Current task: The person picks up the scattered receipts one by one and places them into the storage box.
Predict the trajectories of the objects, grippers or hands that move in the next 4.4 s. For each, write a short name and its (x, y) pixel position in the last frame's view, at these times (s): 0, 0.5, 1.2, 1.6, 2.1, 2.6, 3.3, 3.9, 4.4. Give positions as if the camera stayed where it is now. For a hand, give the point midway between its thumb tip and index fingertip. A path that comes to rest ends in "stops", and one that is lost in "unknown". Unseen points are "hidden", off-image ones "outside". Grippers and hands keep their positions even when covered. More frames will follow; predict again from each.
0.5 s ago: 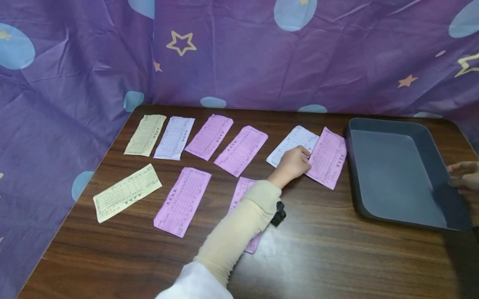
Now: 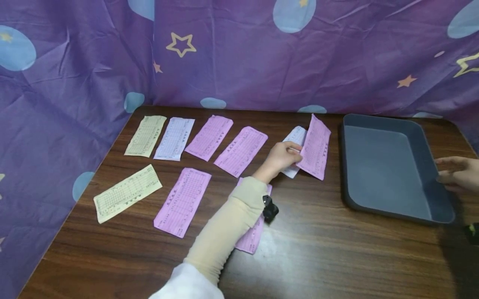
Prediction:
pink receipt: (315, 147) (305, 127) (339, 134) (348, 146) (353, 154) (354, 158) (356, 170) stops
dark gray storage tray: hidden (382, 164) (369, 162) stops
left hand: (306, 154) (298, 140) (326, 147) (335, 158) (340, 163) (343, 165) (344, 165) (315, 144) (288, 144)

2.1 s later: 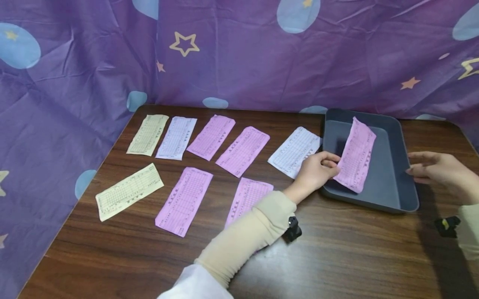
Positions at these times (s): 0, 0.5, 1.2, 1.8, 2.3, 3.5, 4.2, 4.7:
pink receipt: (356, 155) (357, 159) (358, 171) stops
left hand: (343, 164) (345, 166) (347, 166) (317, 145) (290, 145) (282, 154) (280, 153) (280, 149)

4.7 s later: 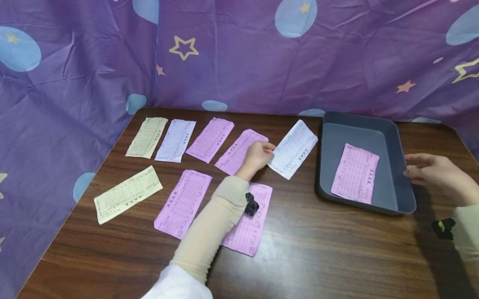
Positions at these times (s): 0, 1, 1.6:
pale blue-white receipt: (293, 149) (295, 134) (314, 130)
left hand: (279, 152) (281, 143) (299, 147)

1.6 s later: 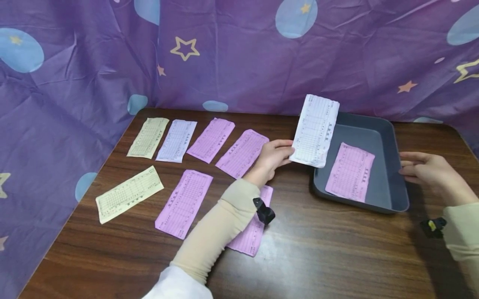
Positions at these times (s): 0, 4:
pale blue-white receipt: (314, 130) (339, 170)
dark gray storage tray: (360, 163) (345, 159)
left hand: (299, 147) (238, 148)
right hand: (401, 161) (381, 160)

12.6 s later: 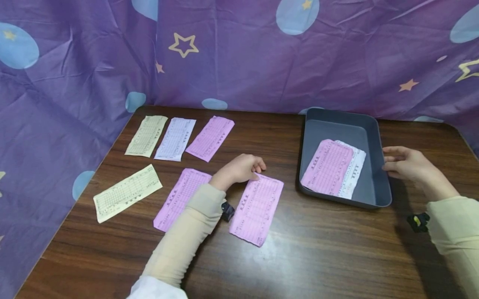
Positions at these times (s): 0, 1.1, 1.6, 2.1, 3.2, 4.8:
pink receipt: (256, 209) (269, 187) (270, 163) (266, 137) (325, 152) (331, 172)
left hand: (267, 173) (261, 161) (255, 146) (247, 133) (297, 145) (311, 157)

